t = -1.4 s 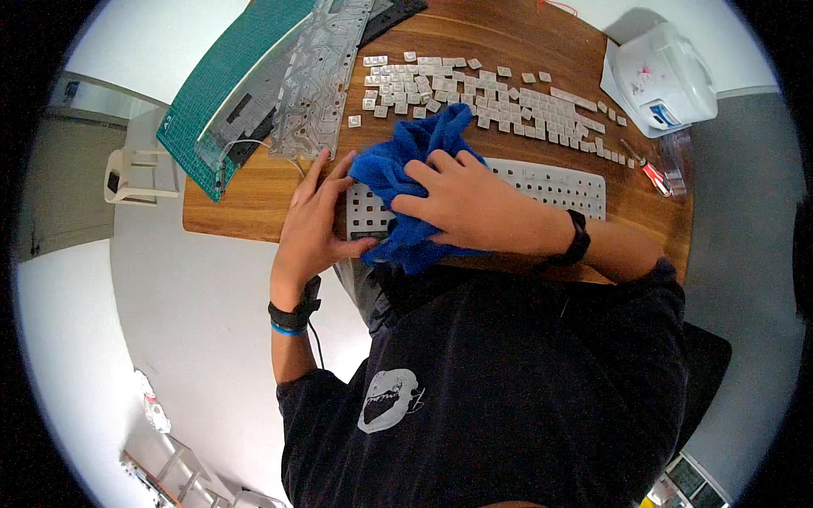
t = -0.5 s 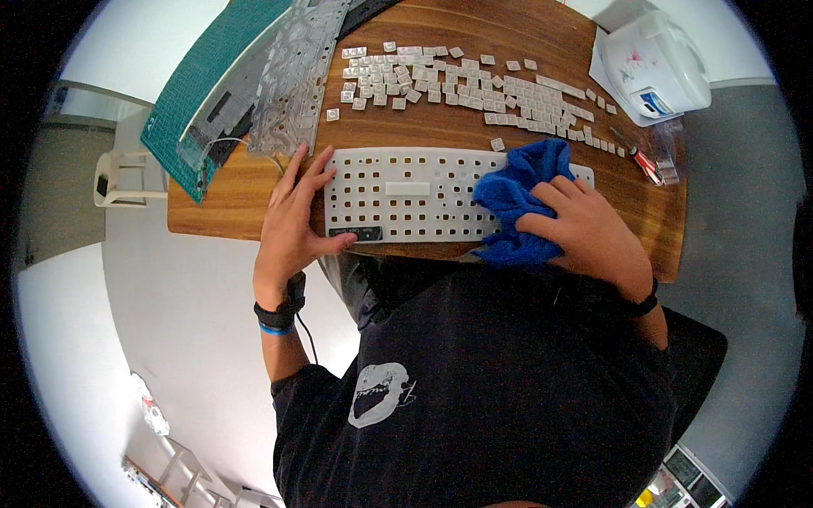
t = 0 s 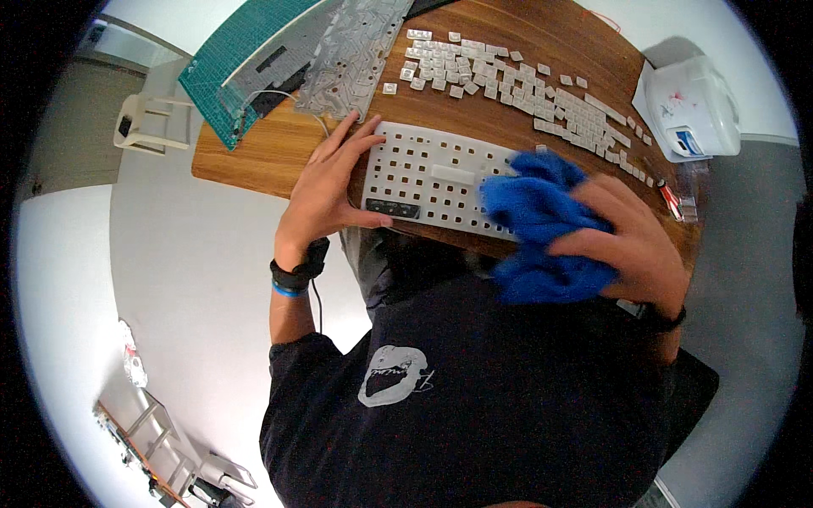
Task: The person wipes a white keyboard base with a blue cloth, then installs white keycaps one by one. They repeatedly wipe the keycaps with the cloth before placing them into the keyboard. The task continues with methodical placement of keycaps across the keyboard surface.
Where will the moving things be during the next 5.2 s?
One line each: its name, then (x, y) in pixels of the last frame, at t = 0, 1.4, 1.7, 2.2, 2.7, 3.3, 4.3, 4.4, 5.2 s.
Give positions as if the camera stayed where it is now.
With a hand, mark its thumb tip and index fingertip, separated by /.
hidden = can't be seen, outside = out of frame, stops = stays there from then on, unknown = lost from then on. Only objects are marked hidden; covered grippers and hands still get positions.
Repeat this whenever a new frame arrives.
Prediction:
blue cloth: (544, 229) (553, 18) (561, 19) stops
small white keycap: (390, 89) (390, 89) (390, 89) (395, 94) (394, 93) (415, 160) (374, 186) (373, 186) (397, 130)
left hand: (385, 217)/(381, 134) (371, 158)/(367, 106) (374, 101)/(380, 87) (385, 101)/(387, 90) (388, 100)/(392, 87) (410, 173)/(409, 154) (370, 203)/(367, 166) (370, 201)/(367, 166) (372, 178)/(373, 146)
right hand: (577, 278)/(559, 248) (570, 26)/outside (550, 141)/(535, 131) (542, 147)/(534, 139) (533, 123)/(526, 116) (422, 167)/(423, 153) (388, 191)/(381, 178) (387, 191)/(381, 179) (405, 136)/(401, 122)

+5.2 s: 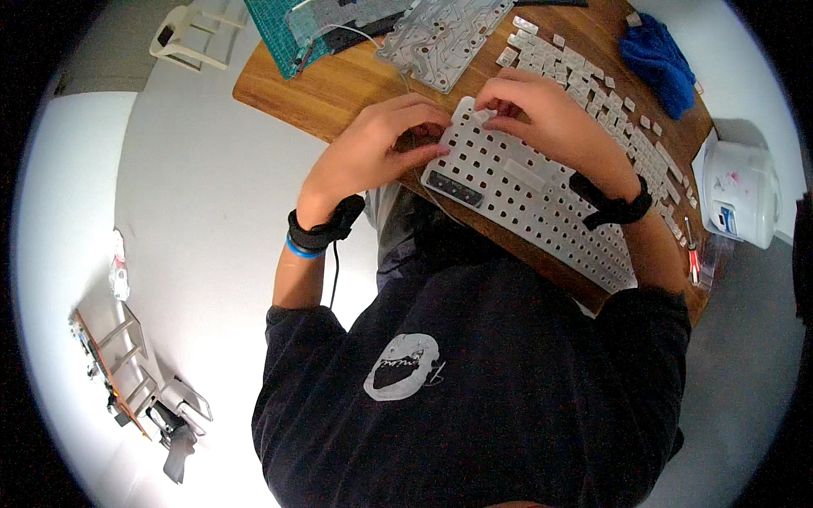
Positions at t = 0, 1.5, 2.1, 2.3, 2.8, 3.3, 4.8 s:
small white keycap: (484, 116) (467, 109) (482, 104) (483, 100) (482, 101) (472, 105) (489, 105)
left hand: (440, 155)/(451, 123) (456, 133)/(458, 107) (455, 131)/(455, 109) stops
right hand: (488, 123)/(488, 108) (471, 114)/(476, 101) (483, 115)/(470, 98) (487, 108)/(472, 98) (486, 107)/(472, 98) (481, 111)/(470, 99) (490, 113)/(478, 100)

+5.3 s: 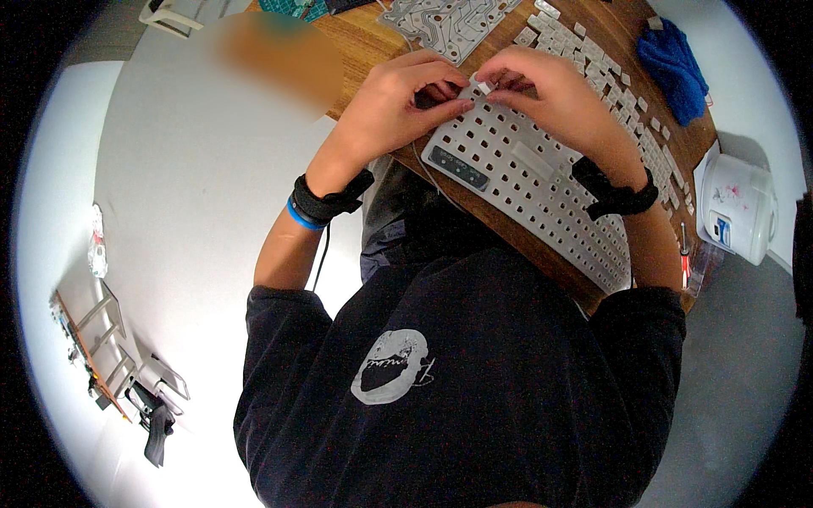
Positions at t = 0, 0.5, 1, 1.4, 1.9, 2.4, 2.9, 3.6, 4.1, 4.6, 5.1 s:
small white keycap: (522, 39) (522, 39) (522, 39) (522, 39) (522, 39) (522, 39) (522, 39) (521, 33) (548, 113) (525, 107) (509, 102)
left hand: (464, 108)/(464, 86) (464, 107)/(462, 86) (463, 105)/(463, 85) (464, 106)/(462, 85) (461, 105)/(461, 86) (460, 102)/(461, 85) (480, 75)/(496, 60) (499, 57)/(509, 50) (524, 116)/(538, 88) (495, 112)/(511, 86) (481, 108)/(490, 88)
right hand: (493, 96)/(480, 78) (493, 89)/(483, 70) (488, 88)/(481, 74) (506, 98)/(505, 85) (503, 100)/(509, 93) (571, 106)/(563, 82) (586, 119)/(591, 105) (594, 127)/(600, 115) (550, 133)/(554, 104) (534, 124)/(534, 100) (507, 112)/(517, 102)

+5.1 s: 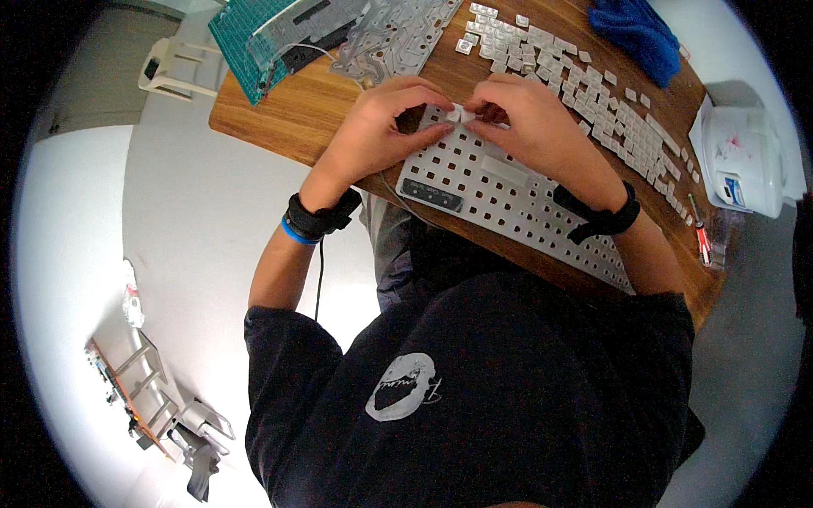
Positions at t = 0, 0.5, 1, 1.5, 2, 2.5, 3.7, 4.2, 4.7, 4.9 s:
small white keycap: (469, 116) (475, 119) (485, 122) (471, 98) stops
left hand: (446, 128)/(449, 106) (449, 130)/(451, 108) (450, 129)/(451, 108) (446, 129)/(449, 106) (444, 130)/(453, 104) (438, 126)/(450, 106) (422, 109)/(444, 103) (429, 115)/(446, 103) stops
right hand: (471, 126)/(479, 113) (478, 129)/(487, 114) (484, 131)/(492, 115) (483, 102)/(478, 88) (593, 146)/(593, 128) (593, 205)/(574, 164) stops

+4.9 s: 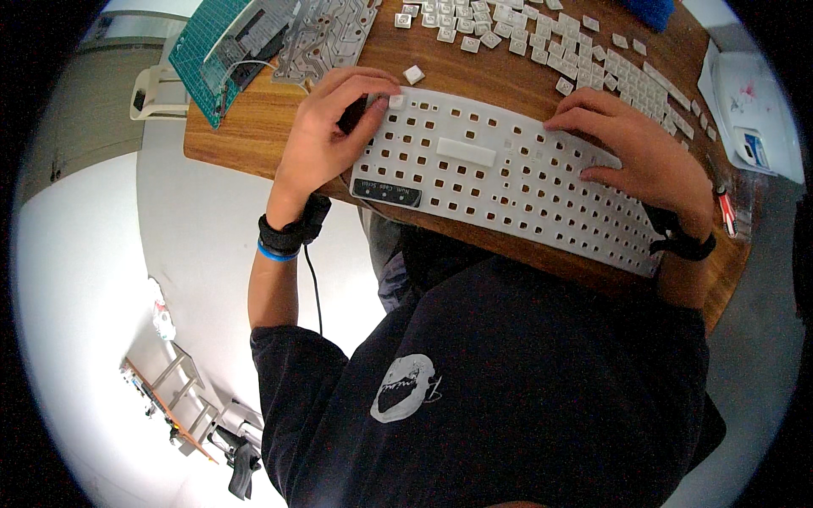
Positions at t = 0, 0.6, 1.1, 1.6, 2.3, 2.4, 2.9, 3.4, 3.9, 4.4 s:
left hand: (382, 103)/(395, 89) (376, 106)/(401, 86) (378, 107)/(403, 88) (381, 108)/(416, 79) (382, 121)/(385, 91) (382, 119)/(381, 92) (388, 115)/(371, 104) (387, 117)/(374, 104) (388, 117)/(371, 104) (390, 119)/(389, 91)
right hand: (591, 173)/(558, 127) (610, 188)/(579, 137) (597, 189)/(578, 149) (586, 191)/(575, 157) (553, 173)/(550, 145) (513, 155)/(507, 128) (415, 104)/(411, 92) (411, 111)/(406, 83) (415, 108)/(403, 90) (416, 118)/(392, 96)

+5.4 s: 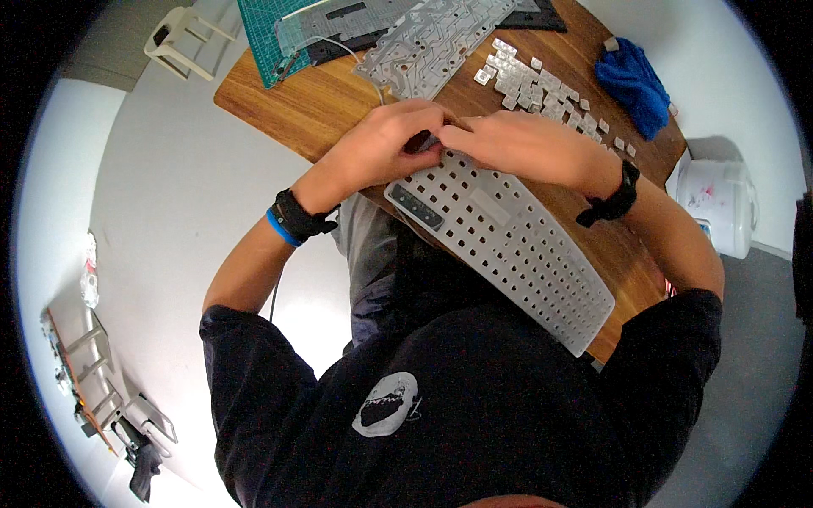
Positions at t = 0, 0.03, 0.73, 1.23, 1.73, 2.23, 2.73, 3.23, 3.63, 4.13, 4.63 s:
small white keycap: hidden hidden (476, 103) (483, 108) (489, 113) (495, 117) (497, 119) (496, 120) (496, 120) (496, 120) hidden
wide white keycap: (504, 47) (504, 47) (504, 47) (504, 47) (504, 47) (504, 47) (504, 47) (504, 47) (502, 46) (523, 33) (483, 127)
left hand: (434, 153)/(440, 133) (434, 152)/(439, 133) (441, 147)/(436, 136) (440, 148)/(437, 135) (441, 148)/(436, 136) (438, 149)/(435, 136) (439, 147)/(435, 135) (428, 128)/(442, 117) (427, 127)/(444, 115) (427, 127)/(447, 113) (428, 133)/(446, 114)
right hand: (478, 161)/(463, 143) (477, 161)/(462, 143) (474, 115)/(472, 102) (480, 131)/(481, 116) (495, 127)/(492, 116) (496, 123)/(506, 117) (506, 129)/(514, 118) (515, 39)/(496, 27) (511, 49)/(488, 35) (530, 34)/(518, 27) (489, 132)/(468, 113)

